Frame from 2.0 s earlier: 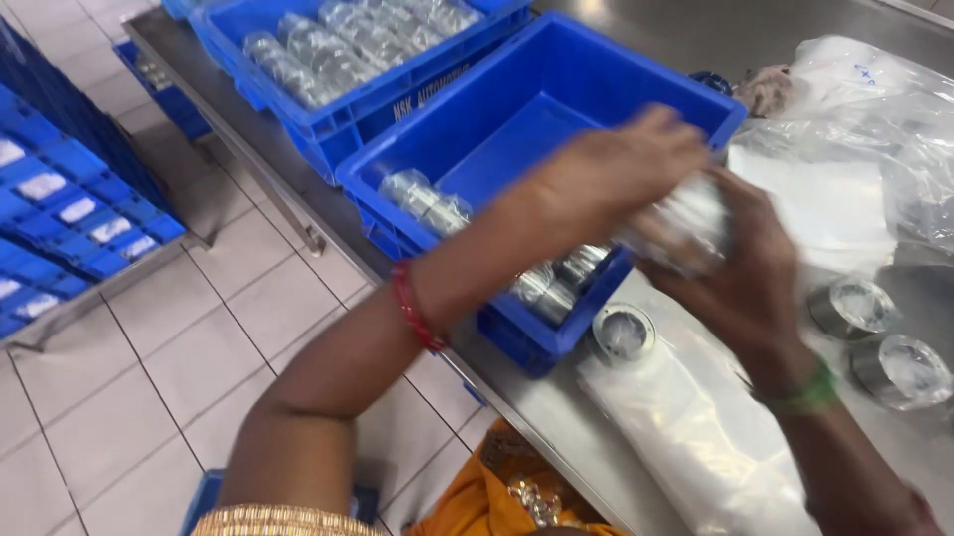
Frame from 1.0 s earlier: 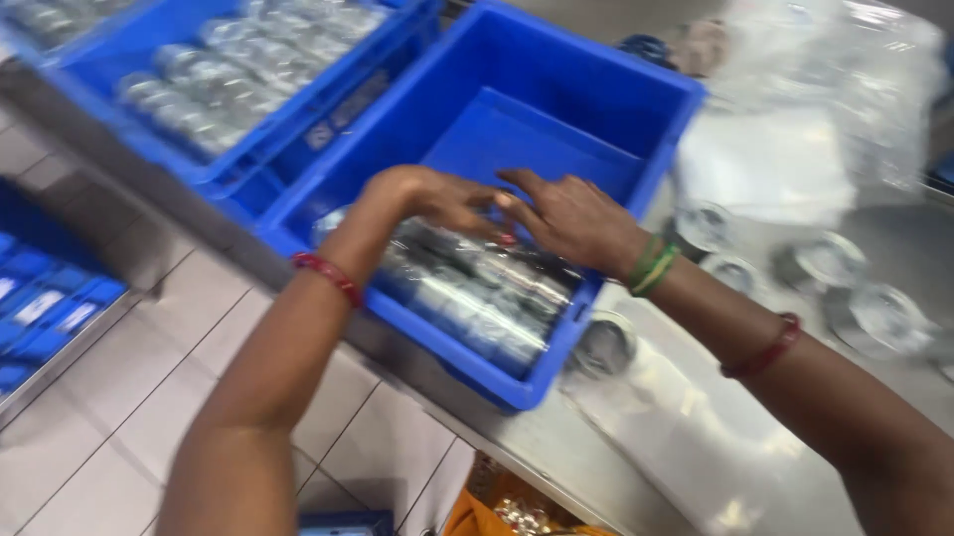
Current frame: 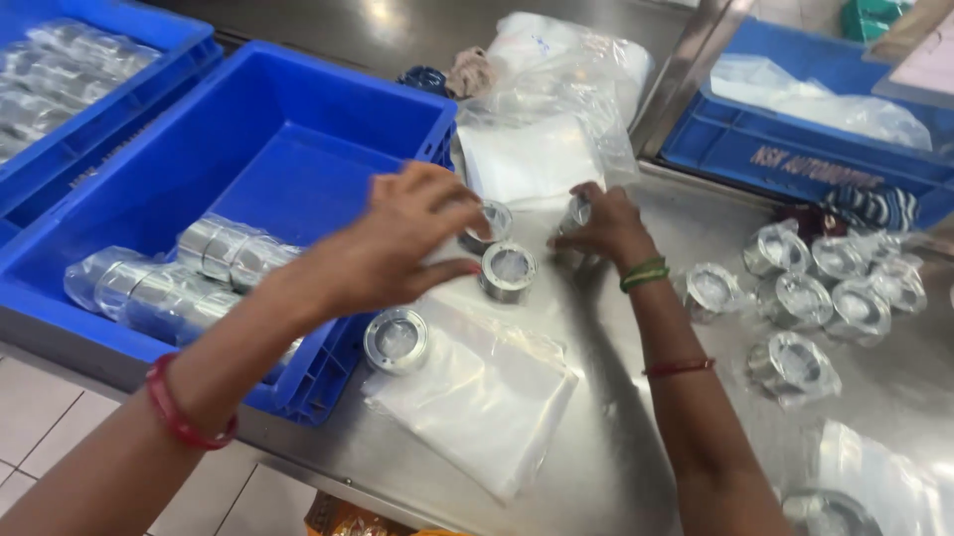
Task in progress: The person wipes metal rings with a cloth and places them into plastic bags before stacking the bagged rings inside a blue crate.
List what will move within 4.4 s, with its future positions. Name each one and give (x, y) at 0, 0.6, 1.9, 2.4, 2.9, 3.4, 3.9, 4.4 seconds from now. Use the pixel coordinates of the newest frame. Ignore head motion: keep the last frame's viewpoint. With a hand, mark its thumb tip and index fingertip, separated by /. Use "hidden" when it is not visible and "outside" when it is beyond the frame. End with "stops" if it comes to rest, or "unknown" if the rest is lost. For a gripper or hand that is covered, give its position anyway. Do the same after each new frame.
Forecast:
bagged metal ring: (581, 217) (494, 192) (198, 240) (191, 235) (183, 231) (175, 226) stops
bagged metal ring: (574, 238) (474, 189) (175, 233) (140, 215) stops
bagged metal ring: (486, 225) (486, 225) (486, 225) (486, 225) (486, 225) (486, 225) (502, 239) (528, 258)
bagged metal ring: (507, 271) (507, 271) (507, 271) (507, 271) (501, 259) (524, 284) (512, 221) (534, 226)
bagged metal ring: (711, 290) (711, 290) (711, 290) (711, 290) (711, 290) (711, 290) (647, 328) (630, 316)
bagged metal ring: (790, 365) (790, 365) (790, 365) (790, 365) (790, 365) (755, 268) (659, 310) (664, 315)
left hand: (481, 276)/(483, 238) (508, 187)/(486, 181) (251, 186)/(247, 217) (273, 212)/(293, 218) (518, 279)/(498, 236) (528, 309)/(542, 263) (521, 254)/(522, 197) (536, 265)/(539, 218)
right hand: (555, 242)/(573, 191) (451, 238)/(467, 152) (296, 235)/(342, 242) (458, 202)/(459, 183) (716, 320)/(756, 292) (716, 290)/(745, 255) (637, 337)/(658, 293) (621, 333)/(638, 288)

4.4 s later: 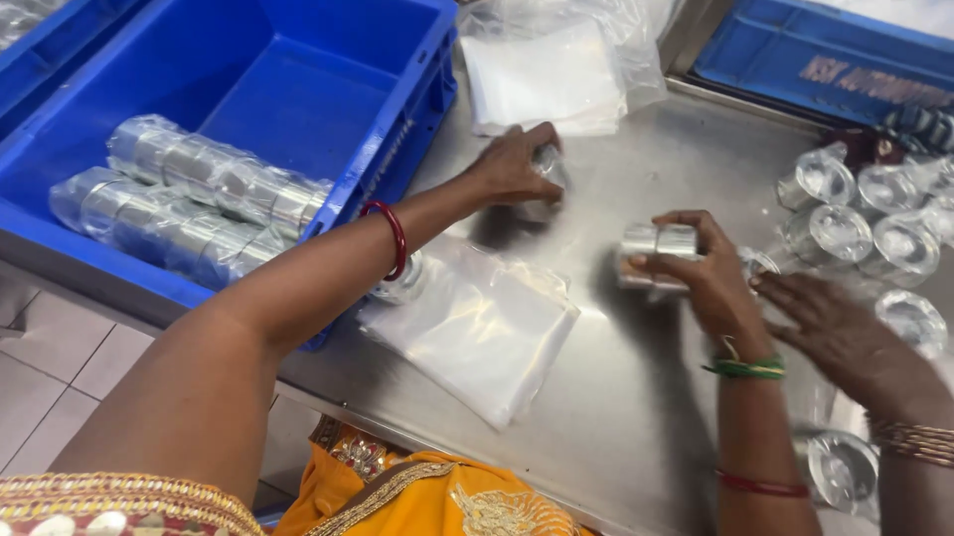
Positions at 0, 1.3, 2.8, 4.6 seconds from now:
bagged metal ring: (537, 197) (295, 136) (331, 155) (331, 155)
bagged metal ring: (546, 164) (277, 130) hidden hidden
bagged metal ring: (641, 256) (305, 118) (302, 137) (302, 137)
bagged metal ring: (677, 253) (280, 101) (284, 121) hidden
bagged metal ring: hidden hidden (714, 254) (279, 119)
bagged metal ring: (906, 323) hidden (778, 283) hidden
left hand: (545, 204)/(550, 154) (272, 157)/(311, 87) (636, 285)/(662, 257) (281, 110)/(267, 97)
right hand: (630, 273)/(652, 228) (291, 152)/(310, 84) (724, 299)/(776, 256) (742, 287)/(800, 236)

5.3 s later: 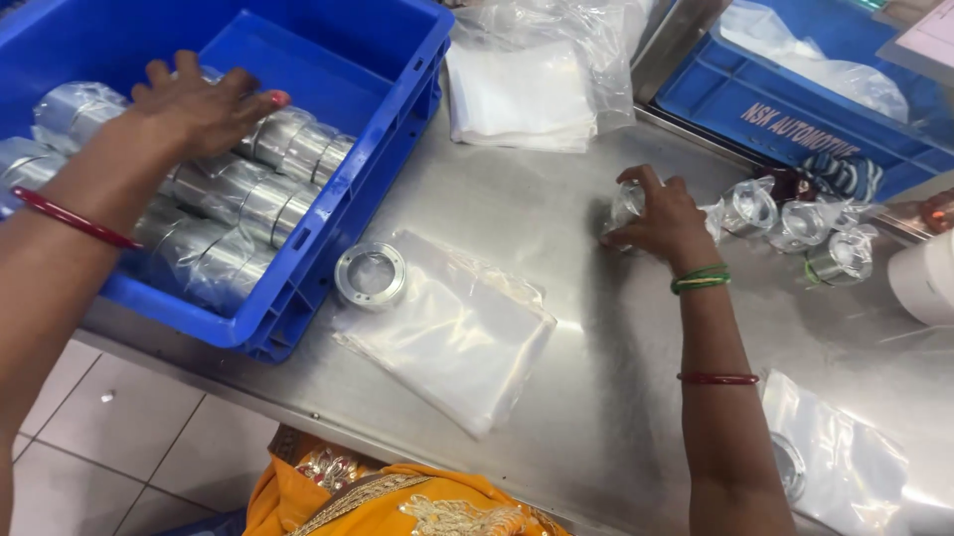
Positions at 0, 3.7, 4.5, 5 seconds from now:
bagged metal ring: (841, 256) (841, 256) (841, 256) (851, 216)
left hand: (285, 101)/(253, 82) (368, 127)/(351, 164) (331, 227)/(312, 241) unknown
right hand: (608, 240)/(630, 178) (684, 276)/(674, 269) (785, 233)/(790, 224) (822, 213)/(861, 207)

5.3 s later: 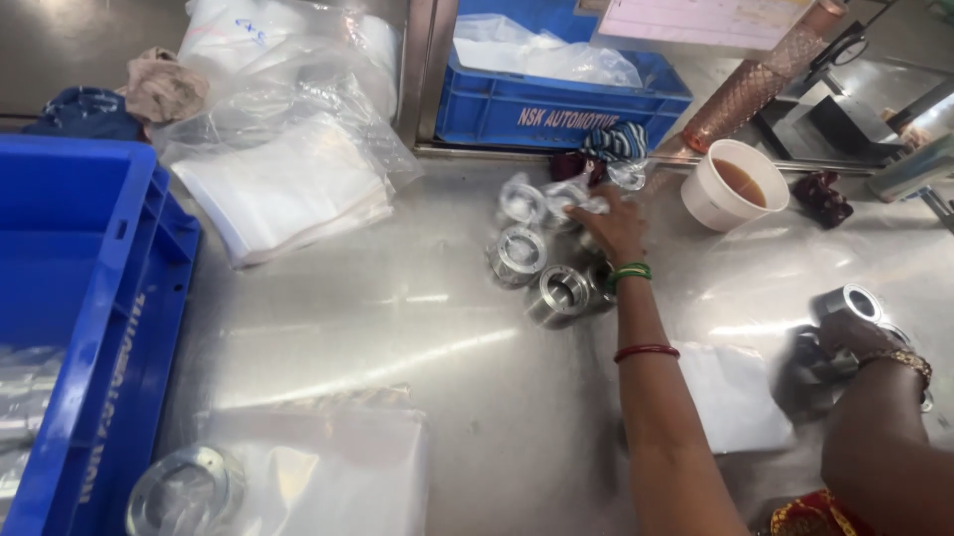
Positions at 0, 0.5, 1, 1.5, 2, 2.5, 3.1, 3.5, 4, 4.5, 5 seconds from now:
bagged metal ring: (516, 255) (516, 255) (516, 255) (516, 255) (516, 255) (494, 388) (560, 476) (485, 471) outside (78, 309) (25, 297)
bagged metal ring: (520, 204) (520, 204) (520, 204) (420, 350) (565, 407) (570, 456) (593, 493) (484, 505) outside (109, 315) (70, 299)
bagged metal ring: (566, 204) (398, 242) (397, 236) (404, 232) (427, 287) (501, 371) (540, 472) (460, 486) outside (42, 304) outside
bagged metal ring: (596, 205) (480, 302) (468, 297) (439, 309) (588, 379) (584, 435) (608, 494) (519, 470) (32, 256) (70, 280) (104, 301)
right hand: (570, 209)/(597, 194) (452, 320)/(470, 285) (448, 272)/(459, 262) (431, 345)/(426, 301) (558, 411)/(558, 361) (566, 470)/(565, 415) outside/(581, 423) (478, 530)/(495, 421) (21, 324)/outside (58, 282)/(89, 276) (361, 344)/(349, 320)

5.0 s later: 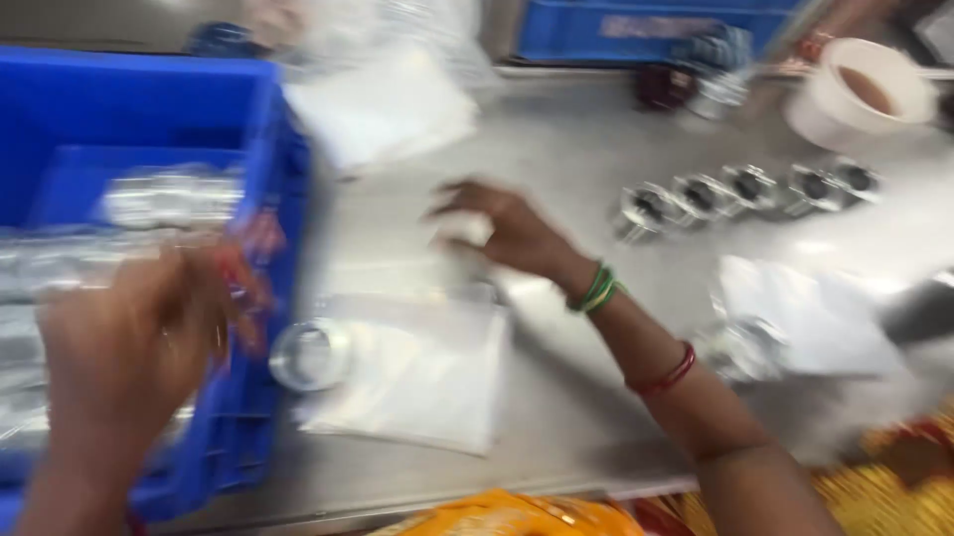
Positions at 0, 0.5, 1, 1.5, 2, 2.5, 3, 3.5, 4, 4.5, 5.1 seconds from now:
shiny metal ring: (644, 211) (644, 211) (644, 211) (644, 211) (644, 211) (644, 211) (644, 211) (644, 211) (545, 212) (556, 365) (430, 346)
shiny metal ring: (698, 199) (681, 206) (665, 212) (608, 254) (489, 357) (484, 341) (475, 329) (494, 273) (450, 219) stops
clear plastic bag: hidden (432, 348) (438, 363) (455, 381) (461, 401) (511, 330) (480, 339) (495, 272) (449, 217) stops
clear plastic bag: hidden hidden hidden hidden hidden hidden hidden (417, 362) (432, 365) (419, 377) (515, 358)
left hand: (245, 274)/(267, 260) (498, 420)/(488, 383) (490, 415)/(466, 417) (482, 362)/(478, 372) (463, 352)/(453, 360) (509, 348)/(495, 308) (490, 346)/(452, 315) (537, 422)/(506, 343) (481, 387)/(470, 386) (495, 370)/(486, 377) (529, 327)/(513, 333)
right hand: (447, 245)/(435, 222) (632, 179)/(675, 161) (629, 200)/(686, 184) (571, 270)/(622, 226) (488, 343)/(504, 324) (490, 346)/(488, 313) (507, 368)/(494, 339) (470, 239)/(489, 223) (488, 228)/(505, 201) (530, 398)/(540, 309) (491, 381)/(507, 336)

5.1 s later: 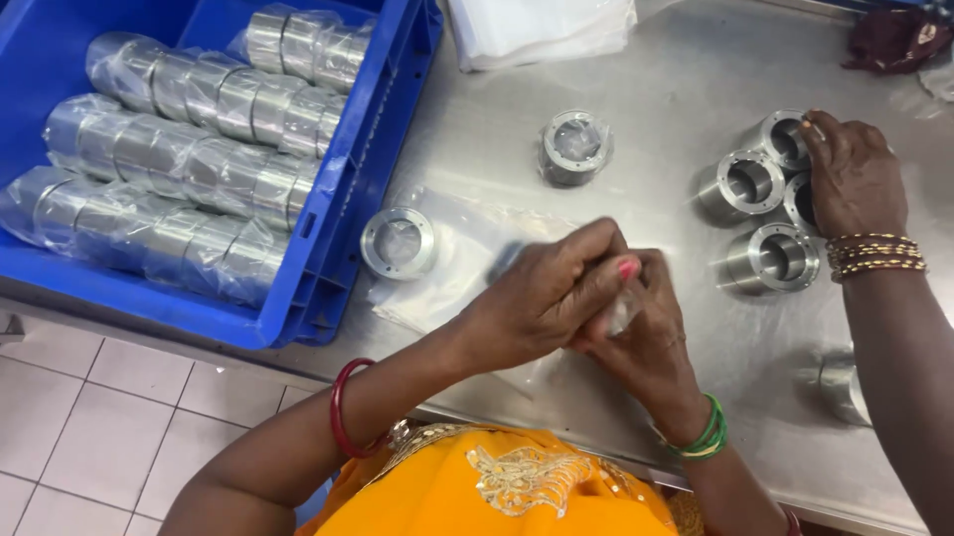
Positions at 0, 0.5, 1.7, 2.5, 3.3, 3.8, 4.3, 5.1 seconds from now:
shiny metal ring: (517, 265) (580, 276) (633, 162) stops
shiny metal ring: (769, 261) (769, 261) (682, 261) (484, 272) (594, 279) (655, 200) (633, 163) (633, 163)
shiny metal ring: hidden hidden (784, 285) (784, 285) (784, 285) (784, 285) (740, 304) (490, 290)
clear plastic bag: (604, 305) (586, 292) (635, 159) stops
clear plastic bag: hidden hidden (497, 274) (530, 279) (595, 286) (655, 200) (634, 160) (634, 160)
clear plastic bag: hidden hidden hidden hidden hidden (501, 269) (499, 280) (538, 297)
left hand: (628, 279)/(607, 281) (576, 300)/(561, 261) (549, 352)/(526, 338) (610, 292)/(590, 283) (596, 310)/(574, 256) (567, 376)/(565, 308) (552, 355)/(532, 342) (623, 305)/(610, 303)
right hand: (563, 322)/(595, 282) (595, 324)/(584, 295) (630, 290)/(679, 219) (567, 326)/(585, 287) (588, 339)/(597, 285) (658, 176)/(672, 155) (693, 323)/(750, 268) (561, 329)/(582, 288)

